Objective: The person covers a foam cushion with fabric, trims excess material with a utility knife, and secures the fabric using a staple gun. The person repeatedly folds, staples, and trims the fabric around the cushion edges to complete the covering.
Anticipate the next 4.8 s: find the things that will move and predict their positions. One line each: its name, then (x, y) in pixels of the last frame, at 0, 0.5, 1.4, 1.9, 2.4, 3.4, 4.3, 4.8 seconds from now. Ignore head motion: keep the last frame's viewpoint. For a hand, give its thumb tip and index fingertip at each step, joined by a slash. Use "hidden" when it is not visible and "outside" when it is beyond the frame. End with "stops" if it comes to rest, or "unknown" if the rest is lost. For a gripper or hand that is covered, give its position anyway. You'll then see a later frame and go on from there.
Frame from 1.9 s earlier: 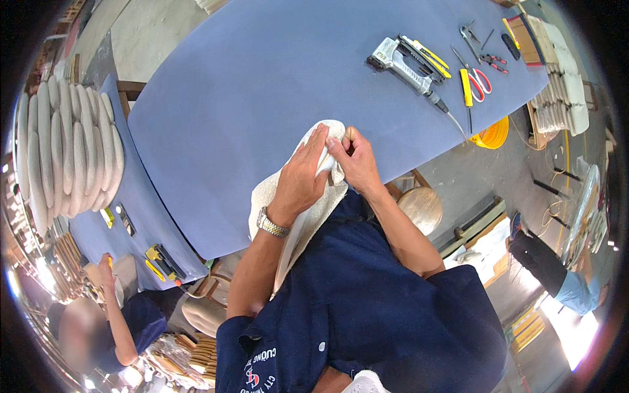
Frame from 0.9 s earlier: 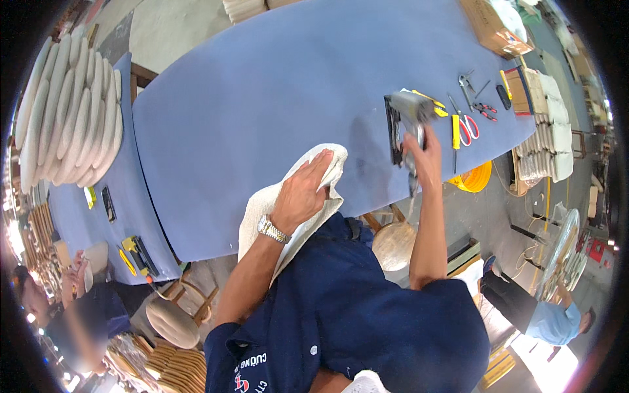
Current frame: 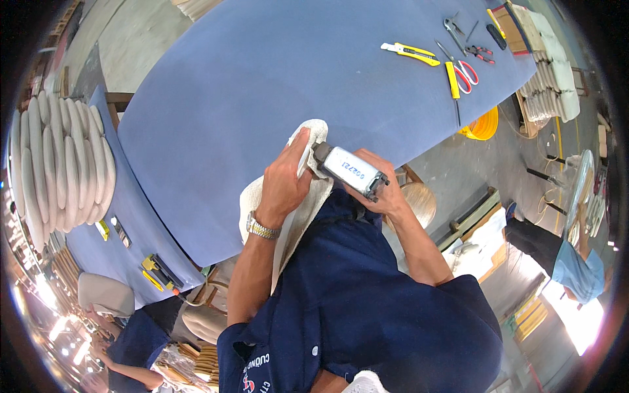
foam cushion with beige fabric cover: (289, 196) (290, 185) (295, 199) (296, 191) (293, 210) (285, 177) (255, 149) (250, 156)
silver pneumatic staple gun: (349, 170) (346, 166) (351, 167) (354, 161) (408, 116) (398, 84) stops
left hand: (307, 166)/(306, 128) (309, 169)/(310, 128) (312, 168)/(313, 162) (317, 168)/(317, 164) (303, 177)/(301, 161) (260, 239)/(233, 221) (242, 174)/(243, 173) (276, 221)/(289, 211)
right hand: (342, 187)/(343, 161) (346, 192)/(344, 156) (345, 178)/(346, 156) (351, 183)/(349, 152) (396, 129)/(402, 117) (327, 48)/(319, 49) (253, 183)/(244, 177) (318, 92)/(315, 83)

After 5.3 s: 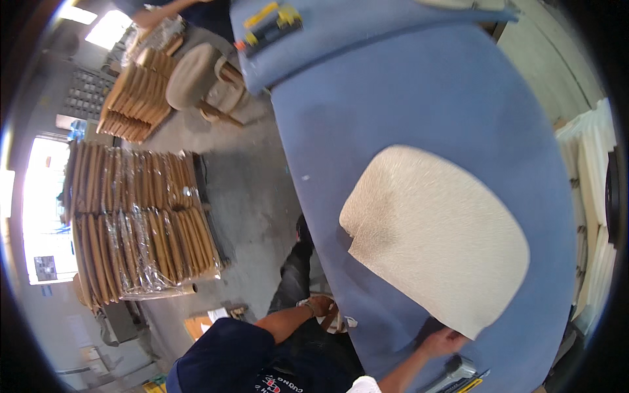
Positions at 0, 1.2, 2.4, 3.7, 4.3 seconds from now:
left hand: (337, 307)/(337, 302) (348, 285)/(349, 277) (319, 294)/(317, 280) (331, 274)/(339, 262) (321, 198)/(323, 185)
right hand: (457, 320)/(469, 316) (395, 282)/(394, 278) (434, 245)/(430, 238) (409, 251)/(408, 243) (421, 251)/(416, 247)

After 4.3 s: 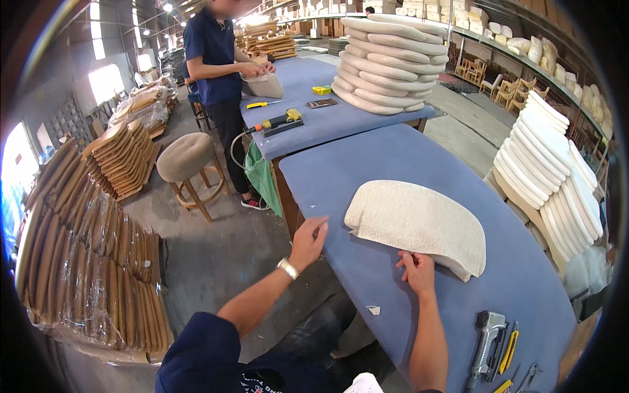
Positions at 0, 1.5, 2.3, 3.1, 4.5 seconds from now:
left hand: (322, 227)/(322, 220) (322, 260)/(346, 274) (296, 371)/(318, 358) (344, 205)/(341, 207) (342, 206)/(338, 207)
right hand: (403, 253)/(398, 256) (409, 256)/(404, 257) (408, 259)/(403, 260) (396, 264)/(394, 264) (394, 265)/(394, 262)

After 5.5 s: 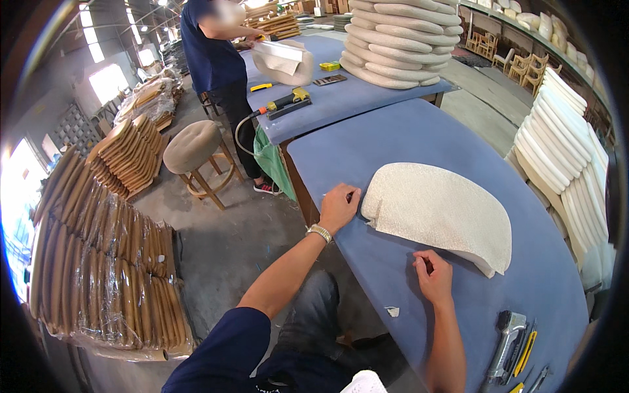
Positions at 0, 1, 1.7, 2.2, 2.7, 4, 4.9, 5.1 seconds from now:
left hand: (359, 191)/(356, 192) (357, 191)/(354, 192) (358, 190)/(354, 191) (354, 190)/(350, 189) (354, 190)/(349, 191) (354, 199)/(364, 205) outside outside

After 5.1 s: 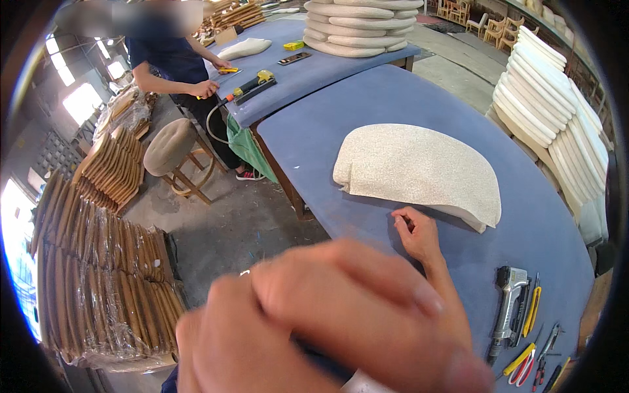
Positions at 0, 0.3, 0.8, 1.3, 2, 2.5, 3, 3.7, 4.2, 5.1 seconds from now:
foam cushion with beige fabric cover: (420, 170) (420, 170) (420, 170) (421, 171) (411, 198) (404, 199) (402, 204) (403, 200) (408, 197) (411, 168)
left hand: outside outside outside (367, 109)/(362, 113) (353, 197)/(346, 179) (351, 259)/(362, 223) (355, 251)/(366, 210) (358, 240)/(357, 194) (344, 245)/(353, 196) (339, 214)/(335, 172)
right hand: (399, 218)/(397, 215) (401, 218)/(400, 214) (400, 218)/(399, 214) (404, 213)/(403, 213) (435, 232)/(436, 224) (416, 252)/(393, 258) (384, 243)/(370, 267) (386, 236)/(370, 261) (387, 210)/(362, 241) (363, 178)/(347, 205)

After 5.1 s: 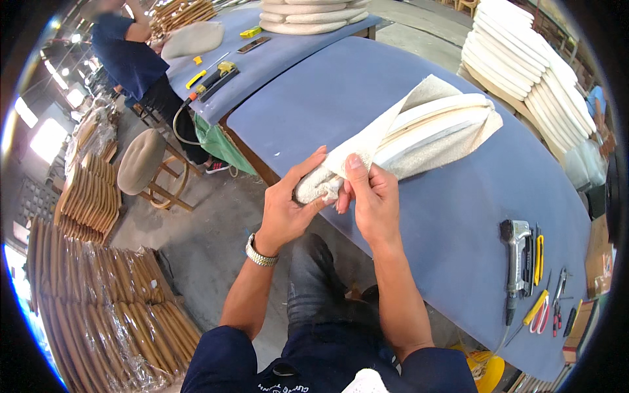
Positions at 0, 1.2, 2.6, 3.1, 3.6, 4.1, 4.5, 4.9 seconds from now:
foam cushion with beige fabric cover: (401, 138) (401, 129) (399, 146) (384, 159) (397, 164) (401, 178) (381, 174) (377, 170)
silver pneumatic staple gun: (518, 255) (518, 255) (518, 255) (518, 255) (518, 255) (518, 255) (521, 243) (488, 255)
left hand: (332, 198)/(321, 154) (318, 194)/(318, 154) (321, 203)/(332, 165) (333, 220)/(315, 162) (326, 207)/(313, 166) (331, 225)/(328, 190) (352, 202)/(337, 165) (344, 192)/(331, 155)
right hand: (355, 155)/(342, 187) (339, 135)/(332, 174) (352, 177)/(335, 196) (343, 192)/(328, 203) (338, 201)/(320, 203) (343, 228)/(327, 232) (515, 260)/(529, 249) (475, 273)/(482, 257)

